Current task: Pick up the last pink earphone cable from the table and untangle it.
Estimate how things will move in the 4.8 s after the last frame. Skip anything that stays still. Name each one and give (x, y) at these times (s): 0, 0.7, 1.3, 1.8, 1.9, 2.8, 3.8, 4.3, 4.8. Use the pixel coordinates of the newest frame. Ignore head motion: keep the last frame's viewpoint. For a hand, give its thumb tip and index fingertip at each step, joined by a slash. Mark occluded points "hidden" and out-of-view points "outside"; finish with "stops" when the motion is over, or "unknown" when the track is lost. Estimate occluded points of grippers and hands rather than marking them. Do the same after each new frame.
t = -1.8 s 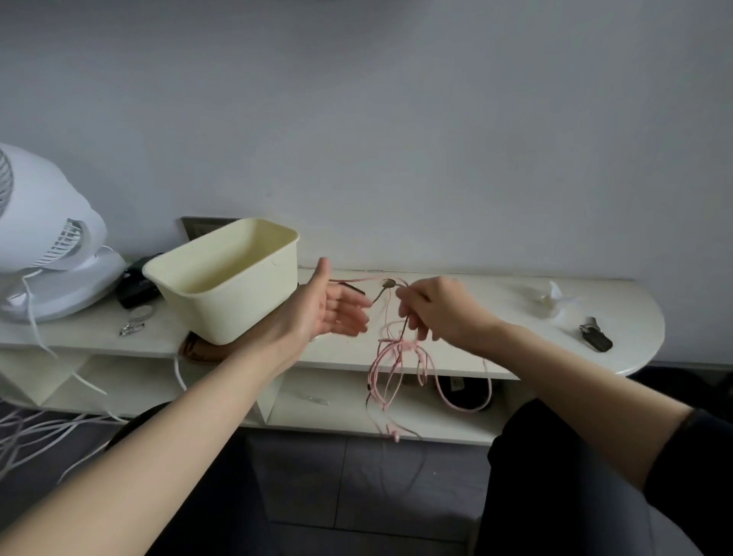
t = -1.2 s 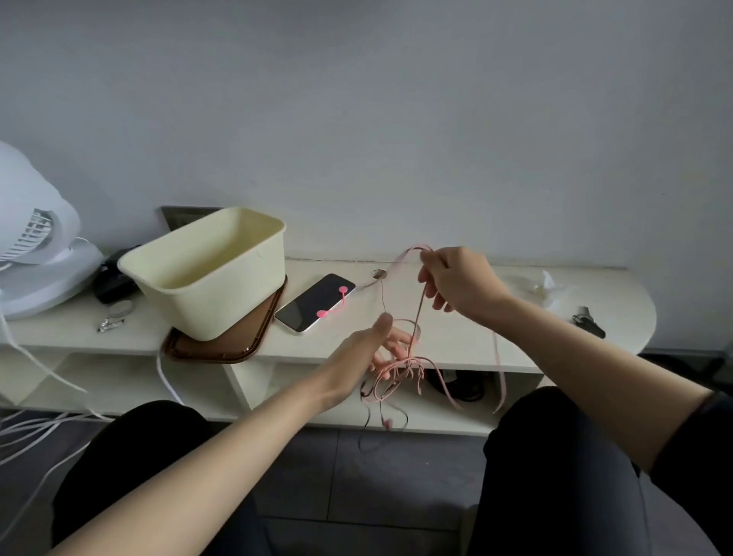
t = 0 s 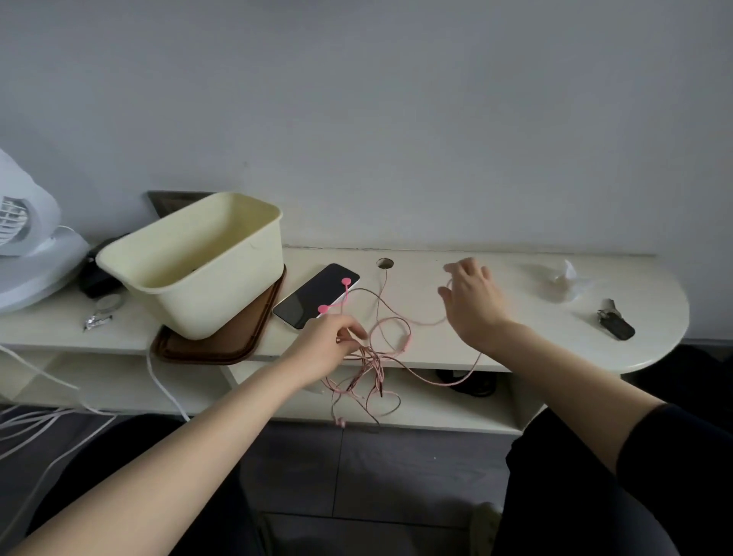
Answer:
pink wired earphones: (371, 365) (369, 362) (374, 348) (381, 352) (378, 359) (364, 385) (348, 433) (338, 444) (361, 451)
left hand: (357, 340)/(367, 337) (350, 336)/(362, 343) (356, 327)/(370, 335) (373, 334)/(378, 339) (374, 349)/(373, 349) (347, 333)/(353, 345) (332, 286)/(339, 306) (404, 272)/(412, 297) (344, 250)/(376, 279)
right hand: (442, 284)/(446, 264) (385, 277)/(398, 290) (396, 205)/(393, 211) (404, 271)/(403, 281) (414, 259)/(405, 263) (381, 269)/(362, 259) (455, 324)/(465, 349) (363, 354)/(363, 341) (364, 351)/(356, 372)

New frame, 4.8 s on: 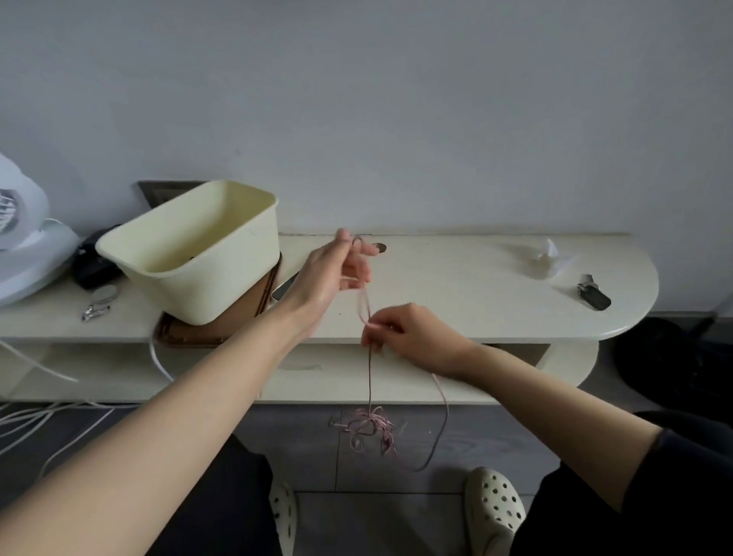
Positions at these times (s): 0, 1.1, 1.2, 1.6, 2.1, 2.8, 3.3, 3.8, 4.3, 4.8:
pink wired earphones: (370, 413) (387, 335) (391, 332) (399, 323) (394, 318) (394, 320) (399, 323) (399, 329) (404, 328) (355, 367)
left hand: (346, 229)/(377, 255) (360, 248)/(379, 261) (356, 255)/(374, 269) (387, 302)/(386, 305) (359, 275)/(368, 286) (373, 277)/(381, 284) (384, 314)/(389, 316) (375, 312)/(362, 306) (386, 289)/(393, 304) (376, 302)/(378, 312)
right hand: (368, 323)/(361, 343) (388, 319)/(388, 321) (401, 313)/(400, 319) (399, 304)/(393, 308) (402, 301)/(402, 311) (415, 297)/(411, 302) (415, 297)/(411, 304) (426, 298)/(422, 302) (455, 323)/(450, 322) (426, 260)/(414, 273)

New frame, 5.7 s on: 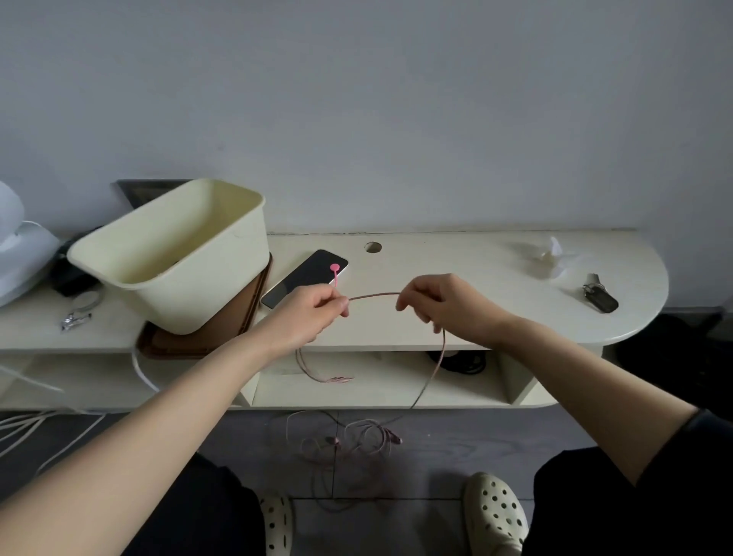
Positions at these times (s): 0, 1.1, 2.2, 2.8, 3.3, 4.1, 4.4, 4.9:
pink wired earphones: (366, 426) (351, 456) (354, 379) (357, 349) (385, 377) (382, 375) (412, 412) (384, 359)
left hand: (344, 297)/(348, 317) (319, 294)/(326, 308) (354, 333)/(361, 319) (286, 341)/(298, 356) (354, 308)/(374, 316) (324, 325)/(345, 322) (350, 320)/(362, 350) (298, 341)/(319, 343)
right hand: (403, 294)/(397, 312) (387, 350)/(390, 375) (368, 337)/(373, 353) (455, 336)/(465, 356) (350, 313)/(370, 325) (399, 328)/(409, 338) (372, 347)/(387, 357) (430, 350)/(433, 366)

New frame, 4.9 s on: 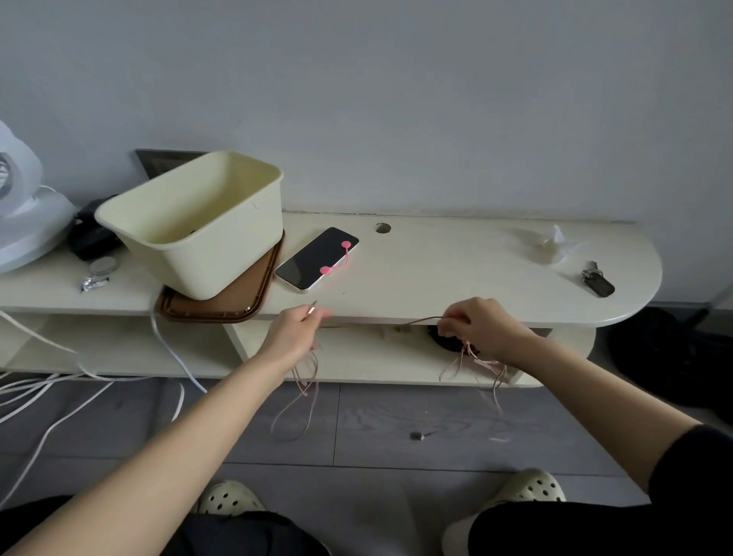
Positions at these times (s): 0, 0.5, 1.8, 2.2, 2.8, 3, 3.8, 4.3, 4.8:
pink wired earphones: (395, 327) (408, 391) (392, 372) (389, 318) (353, 363) (346, 408) (372, 419) (416, 369) (387, 258)
left hand: (315, 306)/(333, 311) (394, 314)/(397, 346) (398, 327)/(397, 331) (328, 323)/(342, 329) (327, 282)/(344, 289) (295, 297)/(312, 304) (298, 274)/(305, 297) (383, 249)/(402, 271) (285, 245)/(294, 270)
right hand: (439, 320)/(440, 335) (396, 326)/(398, 340) (404, 315)/(400, 326) (489, 316)/(478, 322) (404, 326)/(407, 341) (464, 319)/(463, 338) (481, 299)/(483, 324) (372, 242)/(397, 264) (506, 261)/(510, 282)

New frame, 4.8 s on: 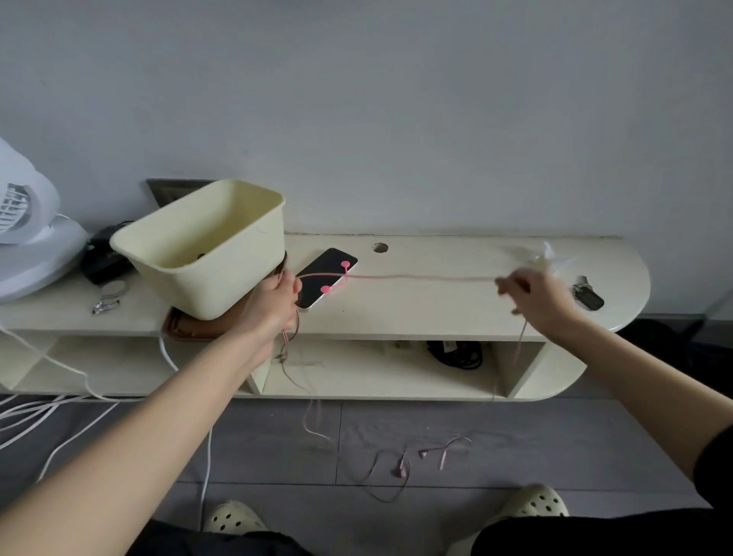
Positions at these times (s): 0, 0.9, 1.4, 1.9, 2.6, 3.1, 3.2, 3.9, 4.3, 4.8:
pink wired earphones: (384, 277) (378, 372) (367, 394) (360, 385) (348, 404) (393, 414) (394, 403) (355, 399) (361, 400) (362, 398)
left hand: (288, 267)/(296, 290) (322, 261)/(334, 268) (347, 275)/(356, 299) (383, 307)/(400, 314) (322, 301)/(342, 319) (428, 342)/(431, 351) (432, 338)/(429, 353) (373, 289)/(380, 299) (368, 290)/(375, 300) (358, 277)/(366, 294)
right hand: (496, 278)/(501, 298) (442, 273)/(449, 289) (431, 304)/(441, 324) (399, 324)/(402, 346) (468, 304)/(466, 326) (408, 294)/(405, 315) (408, 284)/(404, 308) (423, 374)/(421, 397) (422, 365)/(412, 368) (439, 378)/(431, 372)

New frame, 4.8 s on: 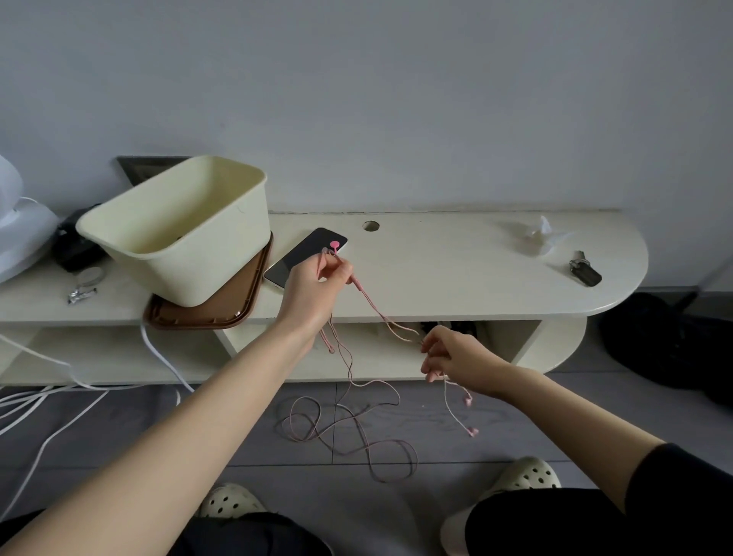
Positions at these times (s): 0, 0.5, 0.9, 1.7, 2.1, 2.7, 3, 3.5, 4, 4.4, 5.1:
pink wired earphones: (353, 384) (349, 381) (351, 381) (369, 391) (369, 392) (372, 392) (361, 394) (367, 390) (367, 391) (361, 389) (373, 391)
left hand: (345, 259)/(354, 276) (327, 256)/(336, 270) (338, 257)/(345, 270) (387, 335)/(395, 339) (385, 330)/(384, 341) (370, 351)/(374, 351) (351, 360)/(355, 365) (339, 345)/(337, 354) (361, 324)/(361, 332) (382, 317)/(375, 313) (361, 292)/(354, 308)
right hand: (432, 360)/(424, 354) (443, 349)/(434, 359) (414, 356)/(414, 362) (401, 321)/(396, 329) (405, 316)/(400, 323) (420, 304)/(413, 313) (422, 302)/(427, 320) (425, 326)/(424, 345) (447, 358)/(453, 363) (389, 321)/(381, 303) (384, 319)/(377, 321)

